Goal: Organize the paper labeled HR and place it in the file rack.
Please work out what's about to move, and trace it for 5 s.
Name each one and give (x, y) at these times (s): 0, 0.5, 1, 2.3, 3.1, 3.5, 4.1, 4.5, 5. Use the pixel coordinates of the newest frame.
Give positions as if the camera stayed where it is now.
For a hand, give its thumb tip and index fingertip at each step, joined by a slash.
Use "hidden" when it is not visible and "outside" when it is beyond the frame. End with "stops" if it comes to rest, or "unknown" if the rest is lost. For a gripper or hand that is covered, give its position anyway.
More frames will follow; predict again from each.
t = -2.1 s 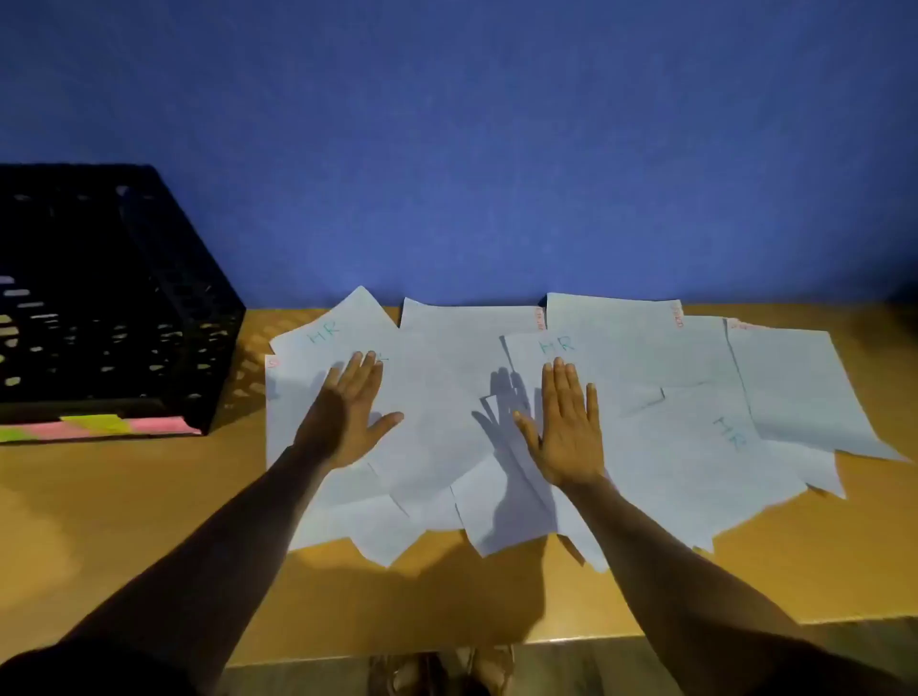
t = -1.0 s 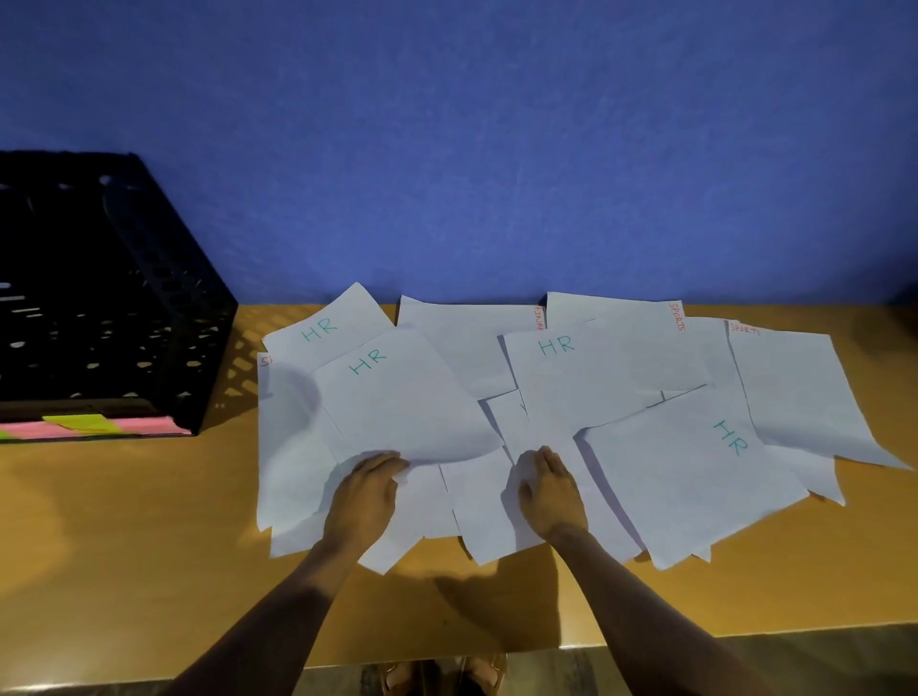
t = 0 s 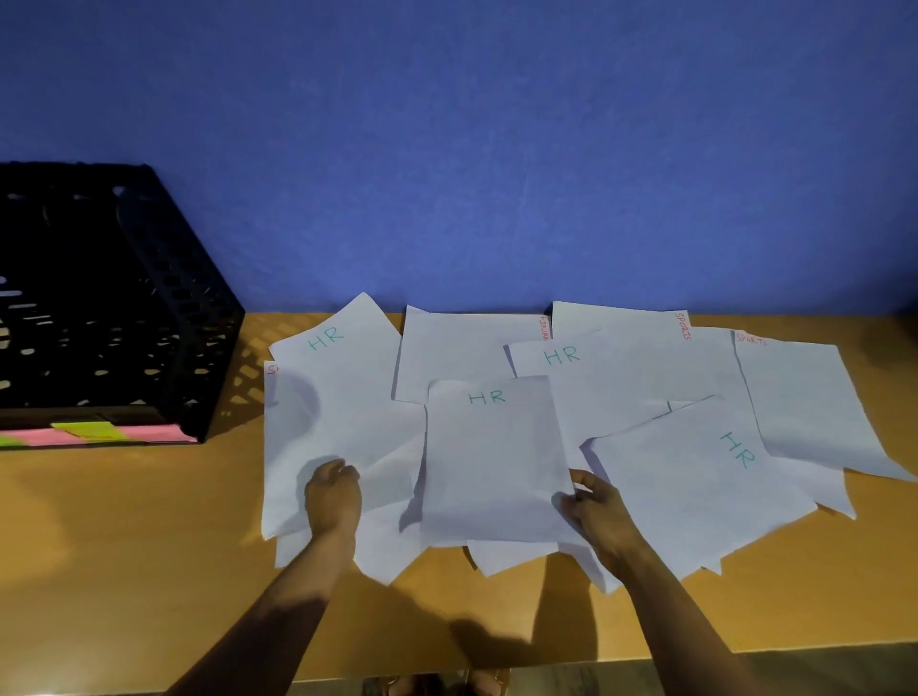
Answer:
white sheet labeled HR: (495, 459) (502, 479) (495, 476) (548, 476) hidden hidden hidden hidden hidden
white sheet labeled HR: (351, 385) (353, 384) (346, 382) (484, 470) (513, 488) (502, 506) (482, 584) hidden hidden
white sheet labeled HR: (700, 481) (700, 481) (700, 481) (700, 481) (700, 481) (707, 479) (488, 464) (478, 486) (474, 482)
left hand: (346, 470)/(350, 462) (359, 449)/(344, 455) (312, 420)/(313, 409) (406, 485)/(400, 481) (449, 490)/(437, 457) (443, 498)/(430, 473) (402, 456)/(417, 468) (439, 502)/(426, 484) (431, 495)/(419, 471)
right hand: (568, 503)/(550, 485) (566, 527)/(553, 512) (561, 528)/(552, 523) (555, 523)/(544, 500) (610, 521)/(619, 496) (646, 520)/(656, 491) (536, 542)/(502, 522) (503, 583)/(503, 507) (554, 512)/(583, 463)

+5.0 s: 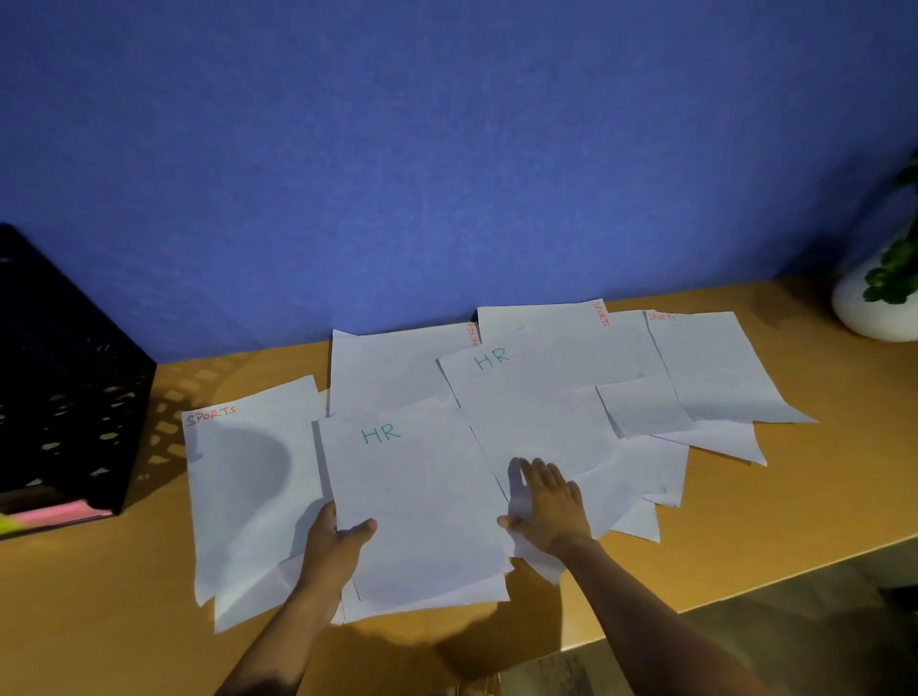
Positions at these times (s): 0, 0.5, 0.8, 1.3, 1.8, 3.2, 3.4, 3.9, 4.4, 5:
white sheet labeled HR: (528, 408) (533, 406) (526, 430) (422, 483) (395, 499) hidden hidden hidden hidden hidden
white sheet labeled HR: (600, 502) (600, 502) (600, 502) (600, 502) (600, 502) (277, 556) (238, 562) (150, 583) (127, 495) (230, 492)
left hand: (373, 521)/(358, 499) (373, 514)/(358, 491) (375, 517)/(359, 492) (360, 493)/(342, 496) (372, 526)/(349, 494) (343, 516)/(321, 508) (354, 544)/(327, 508) (316, 543)/(297, 484) (316, 477)/(288, 430) (322, 456)/(287, 417)
right hand: (501, 513)/(523, 459) (535, 480)/(525, 460) (518, 466)/(503, 442) (428, 560)/(403, 548) (468, 530)/(469, 494) (358, 589)/(341, 549) (348, 586)/(349, 538) (410, 493)/(416, 469) (396, 454)/(411, 442) (414, 456)/(423, 436)

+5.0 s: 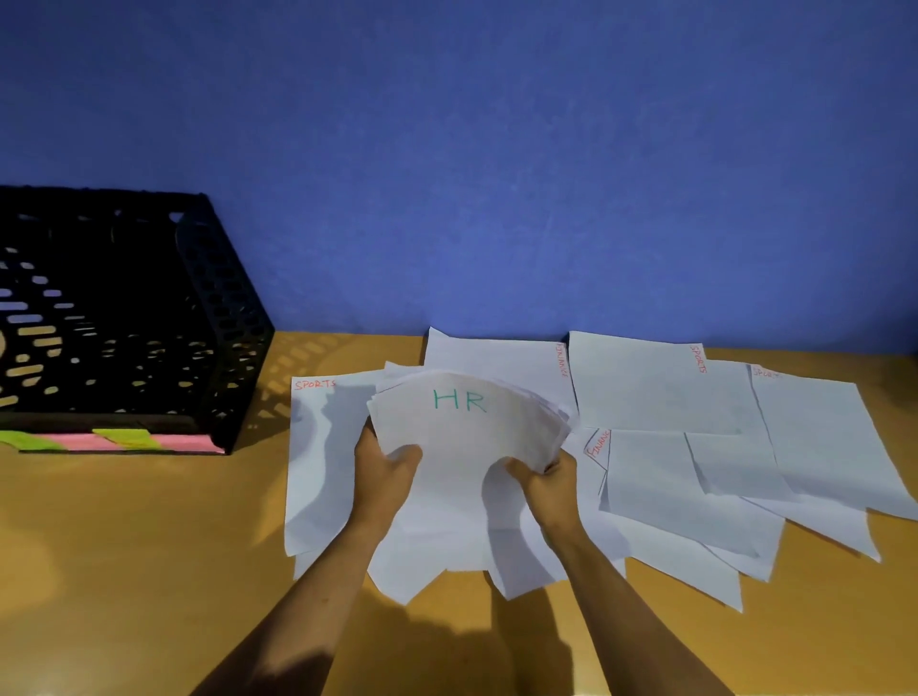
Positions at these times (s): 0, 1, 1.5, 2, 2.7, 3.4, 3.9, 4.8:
white sheet labeled HR: (466, 452) (404, 429) (335, 401) (101, 397) outside outside (21, 293) (25, 322)
left hand: (426, 443)/(397, 399) (371, 467)/(351, 450) (256, 448)/(170, 427) (98, 461)/(49, 407) outside outside outside (102, 436)/(94, 410)
right hand: (502, 462)/(516, 445) (449, 444)/(450, 442) (364, 428)/(378, 418) (102, 475)/(62, 461) (18, 475)/(58, 408) (144, 453)/(138, 400) (153, 449)/(137, 394) (185, 476)/(206, 424)

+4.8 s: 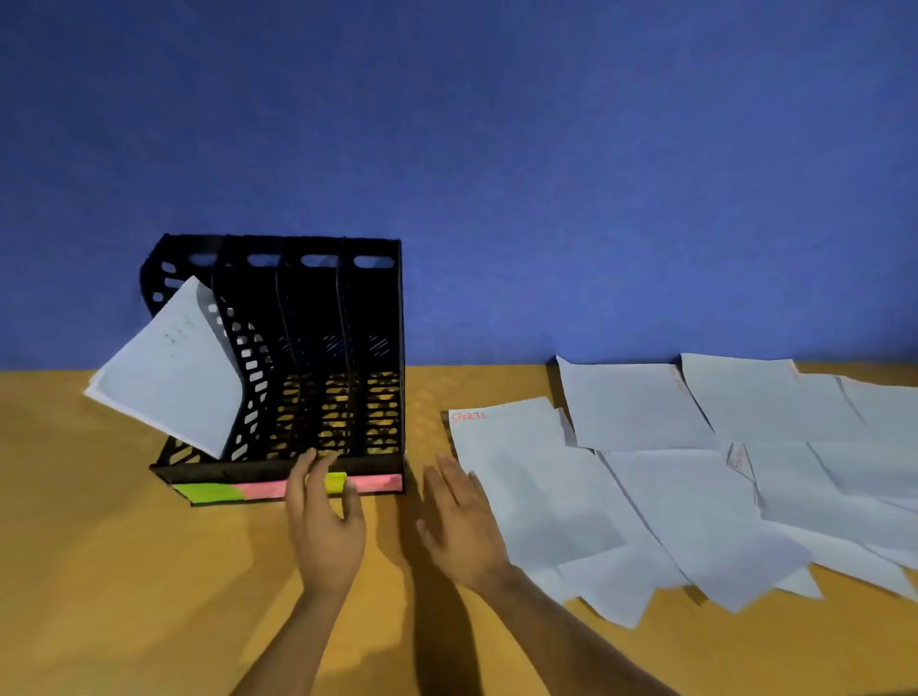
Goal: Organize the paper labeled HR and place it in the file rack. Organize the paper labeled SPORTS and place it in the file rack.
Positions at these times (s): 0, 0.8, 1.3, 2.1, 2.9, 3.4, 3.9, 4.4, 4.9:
white sheet labeled SPORTS: (531, 485) (543, 496) (573, 491) (663, 446) (668, 478) (715, 514) hidden hidden hidden
white sheet labeled SPORTS: (760, 399) (760, 399) (760, 399) (747, 407) (745, 437) (599, 510) (635, 509) (675, 510) (683, 502)
white sheet labeled SPORTS: (810, 491) (810, 491) (810, 491) (810, 491) (810, 491) (810, 491) (810, 491) (810, 491) (808, 455)
left hand: (349, 483)/(335, 457) (511, 502)/(503, 502) (538, 497)/(532, 475) (641, 431)/(577, 424) (637, 482)/(616, 451) (589, 496)/(601, 480) (641, 478)/(643, 488) (722, 477)/(697, 451) (735, 470)/(683, 443)
right hand: (416, 518)/(425, 464) (540, 559)/(516, 530) (633, 549)/(611, 512) (744, 433)/(745, 437) (766, 468)/(770, 446) (750, 572)/(739, 515) (765, 564)/(754, 550) (825, 537)/(813, 526) (816, 537)/(810, 497)

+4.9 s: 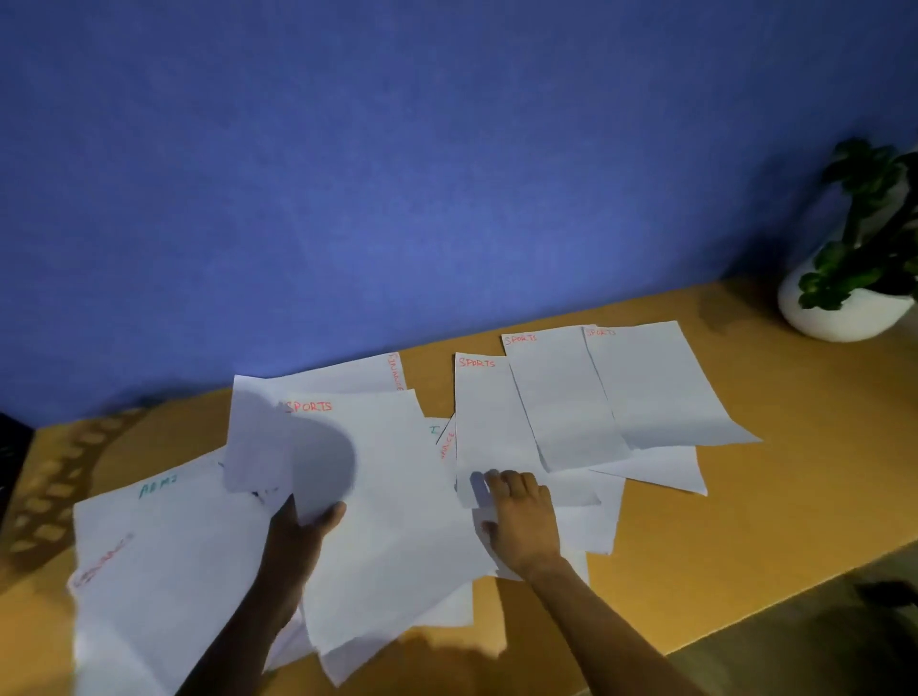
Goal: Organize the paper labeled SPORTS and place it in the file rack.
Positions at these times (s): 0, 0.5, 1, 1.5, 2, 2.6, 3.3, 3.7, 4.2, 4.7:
white sheet labeled SPORTS: (502, 438) (489, 423) (423, 465) (439, 478) (438, 473) hidden hidden hidden hidden hidden
white sheet labeled SPORTS: (562, 399) (562, 399) (562, 399) (562, 399) (562, 397) (439, 444) (436, 461) (433, 458) (380, 448) hidden
white sheet labeled SPORTS: (660, 387) (660, 387) (660, 387) (660, 387) (660, 387) (660, 387) (660, 387) (652, 391) (465, 421) (423, 470)
left hand: (346, 501)/(308, 474) (354, 499)/(305, 463) (352, 447)/(401, 440) (386, 473)/(370, 439) (386, 481)/(373, 444) (394, 470)/(383, 445) (390, 481)/(377, 450) (387, 481)/(372, 448) (379, 477)/(371, 454) (374, 492)/(344, 452)
right hand: (488, 539)/(490, 491) (487, 470)/(473, 453) (437, 533)/(412, 522) (513, 475)/(513, 445) (559, 457)/(538, 442) (418, 523)/(395, 511) (636, 474)/(642, 438) (648, 437)/(635, 432) (441, 489)/(423, 482) (387, 525)/(388, 502)

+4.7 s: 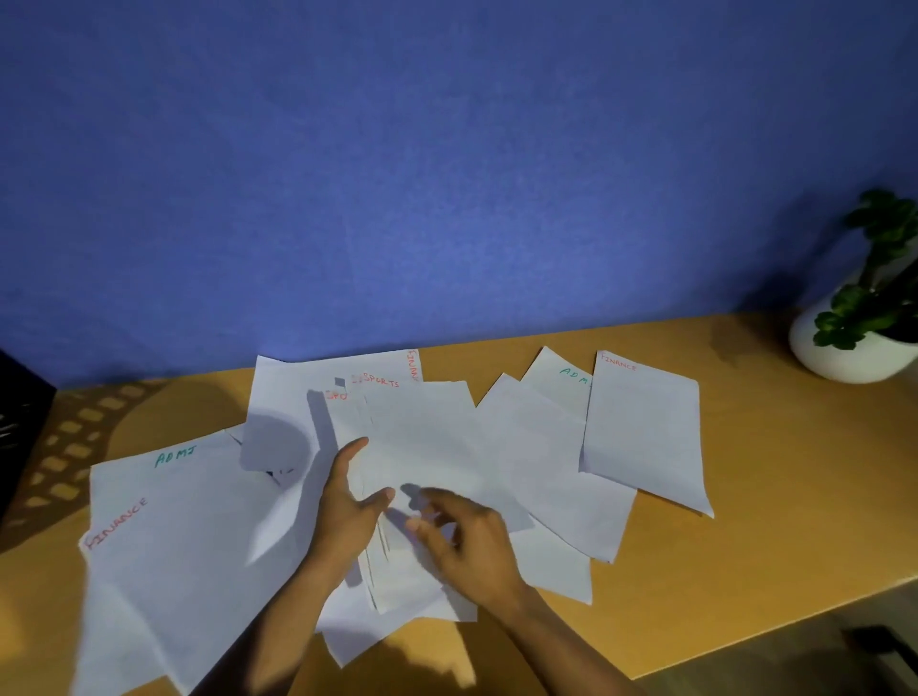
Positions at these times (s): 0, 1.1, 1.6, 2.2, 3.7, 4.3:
white sheet labeled SPORTS: (340, 416) (180, 484) (165, 469) hidden hidden hidden
white sheet labeled SPORTS: (438, 466) (279, 551) (279, 531) (220, 461) outside outside
left hand: (393, 481)/(366, 439) (191, 539)/(187, 499) (172, 525)/(151, 473) (201, 492)/(177, 481) outside outside
right hand: (411, 512)/(410, 491) (361, 561)/(372, 522) (363, 538)/(362, 503) (308, 470)/(305, 448) outside outside

